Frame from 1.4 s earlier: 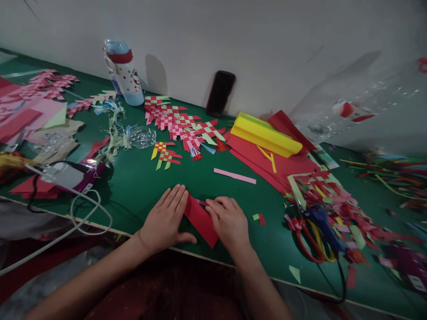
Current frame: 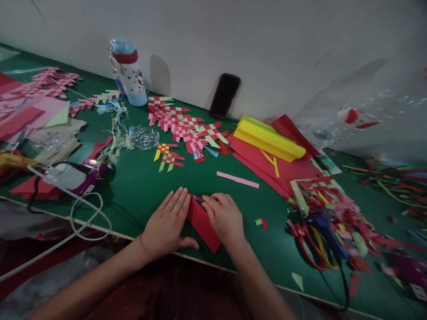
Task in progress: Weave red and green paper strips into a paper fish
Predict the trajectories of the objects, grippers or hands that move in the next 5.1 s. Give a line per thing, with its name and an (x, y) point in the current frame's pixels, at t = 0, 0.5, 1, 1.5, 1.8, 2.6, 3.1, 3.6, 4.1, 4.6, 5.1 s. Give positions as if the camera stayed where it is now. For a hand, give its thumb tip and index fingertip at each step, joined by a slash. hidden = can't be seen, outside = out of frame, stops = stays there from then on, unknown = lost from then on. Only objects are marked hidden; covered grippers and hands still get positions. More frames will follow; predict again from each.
folded red paper piece: (203, 224) (203, 224) (205, 224) (202, 222) (199, 215) (204, 223) (204, 224) (204, 225) (202, 222) stops
slim dark craft knife: (200, 200) (198, 197) (209, 194) (230, 209) (230, 209) (230, 209) (230, 209) (230, 209) (230, 209) (230, 209) (234, 200)
narrow red paper strip: hidden hidden hidden hidden hidden (209, 198) (205, 193) (201, 190) (204, 187) (204, 213) (201, 207)
left hand: (199, 249)/(191, 196) (200, 250)/(191, 197) (200, 248)/(191, 197) (198, 243)/(192, 195) (193, 232)/(194, 212) (192, 229)/(194, 215) (191, 228)/(195, 215) (189, 222)/(193, 209) (187, 194)/(192, 186) (177, 206)/(184, 197) (184, 216)/(188, 198)
right hand: (206, 202)/(204, 197) (204, 200)/(202, 195) (212, 197)/(210, 191) (217, 217)/(220, 212) (212, 217)/(214, 219) (235, 200)/(236, 204) (235, 186)/(236, 188) (224, 180)/(226, 180) (214, 181)/(210, 179) (234, 204)/(234, 200) (236, 203)/(234, 202)

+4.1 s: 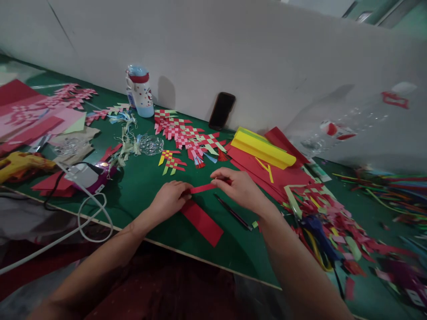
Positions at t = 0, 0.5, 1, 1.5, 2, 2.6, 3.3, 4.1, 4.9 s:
slim dark craft knife: (234, 212) (234, 212) (230, 198) (213, 200) (207, 199) (196, 198) (197, 195) (193, 194) (194, 194)
narrow red paper strip: (204, 188) (204, 212) (200, 206) stops
left hand: (188, 195)/(193, 188) (178, 205)/(185, 198) (185, 216)/(189, 200) (186, 216)/(188, 201) (185, 216)/(186, 206) stops
right hand: (213, 181)/(209, 181) (231, 205)/(231, 202) (233, 204)/(232, 204) (215, 205)/(213, 201) (214, 204)/(209, 200) (202, 200)/(198, 199) (204, 196)/(200, 195) stops

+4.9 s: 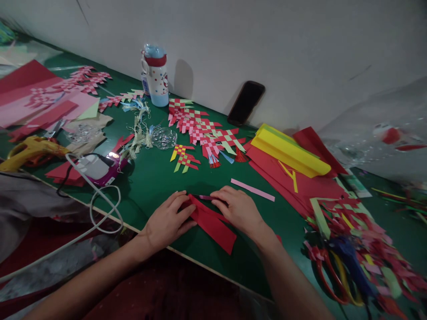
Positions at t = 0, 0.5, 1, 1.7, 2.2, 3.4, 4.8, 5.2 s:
slim dark craft knife: (206, 197) (203, 197) (201, 197) (245, 198) (264, 212) (264, 212) (264, 212) (261, 209)
narrow red paper strip: (212, 212) (212, 212) (212, 212) (212, 212) (213, 201) (260, 204) stops
left hand: (196, 221)/(195, 208) (195, 221)/(196, 208) (195, 221)/(196, 208) (194, 220)/(195, 207) (193, 220)/(194, 207) (190, 211)/(199, 211) (205, 251)/(212, 224) (203, 253)/(209, 226)
right hand: (214, 200)/(210, 197) (210, 199)/(207, 196) (209, 200)/(206, 196) (249, 200)/(246, 195) (228, 209)/(228, 212) (232, 238)/(220, 229) (245, 253)/(238, 244) (269, 220)/(267, 214)

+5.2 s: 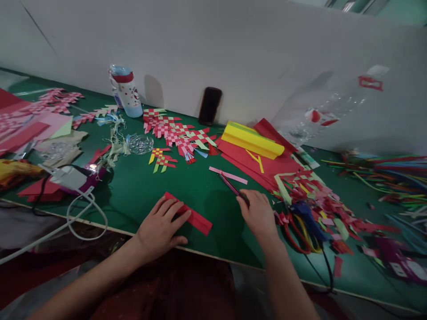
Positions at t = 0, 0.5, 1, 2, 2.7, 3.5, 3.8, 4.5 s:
folded red paper piece: (191, 215) (187, 215) (186, 214) (195, 220) (200, 223) (196, 229) (195, 224) (203, 219)
slim dark craft knife: (234, 190) (233, 185) (241, 206) (214, 214) (227, 213) (218, 217) (229, 216) (247, 213)
narrow red paper strip: (230, 185) (235, 180) (243, 187) stops
left hand: (187, 238)/(191, 213) (186, 235)/(189, 213) (190, 241)/(191, 214) (185, 212)/(188, 213) (199, 219)/(193, 226) (200, 217)/(194, 228) (191, 213)/(186, 223) (182, 209)/(177, 214)
right hand: (240, 197)/(239, 193) (238, 191)/(237, 191) (244, 212)/(241, 202) (208, 221)/(209, 221) (216, 213)/(211, 215) (206, 217)/(207, 223) (215, 214)/(216, 221) (230, 214)/(231, 220)

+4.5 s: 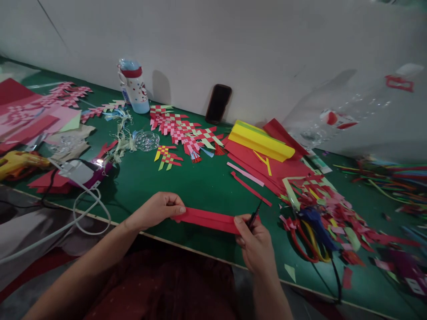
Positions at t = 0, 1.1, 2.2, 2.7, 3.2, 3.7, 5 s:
folded red paper piece: (207, 220) (202, 230) (191, 237) (193, 233) (211, 226) (215, 223) (201, 223)
slim dark craft knife: (254, 217) (231, 220) (229, 221) (232, 222) (257, 222) (260, 223) (219, 218)
left hand: (187, 209)/(181, 214) (198, 224)/(194, 228) (208, 224)/(207, 231) (206, 222)/(203, 229) (189, 212)/(182, 221) (188, 204)/(190, 197) (207, 201)/(202, 205)
right hand: (236, 217)/(236, 223) (217, 222)/(218, 227) (217, 219)/(220, 230) (216, 218)/(220, 229) (241, 222)/(244, 230) (242, 223)/(244, 230) (204, 216)/(208, 227)

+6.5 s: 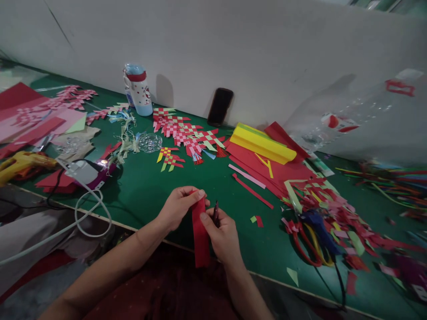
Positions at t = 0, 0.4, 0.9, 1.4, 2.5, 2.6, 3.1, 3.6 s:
folded red paper piece: (199, 231) (201, 228) (187, 205) (190, 218) (186, 214) stops
slim dark craft knife: (216, 214) (215, 211) (214, 223) (220, 219) (220, 242) (218, 243) (218, 234) (217, 231)
left hand: (205, 190)/(204, 198) (207, 201)/(205, 204) (187, 179)/(185, 183) (175, 203)/(182, 201) (192, 239)/(199, 221) stops
right hand: (203, 212)/(204, 220) (203, 210)/(203, 218) (202, 222)/(205, 232) (214, 224)/(215, 216) (230, 250)/(224, 242) (228, 250)/(222, 243) (226, 240)/(220, 233) (228, 237)/(221, 232)

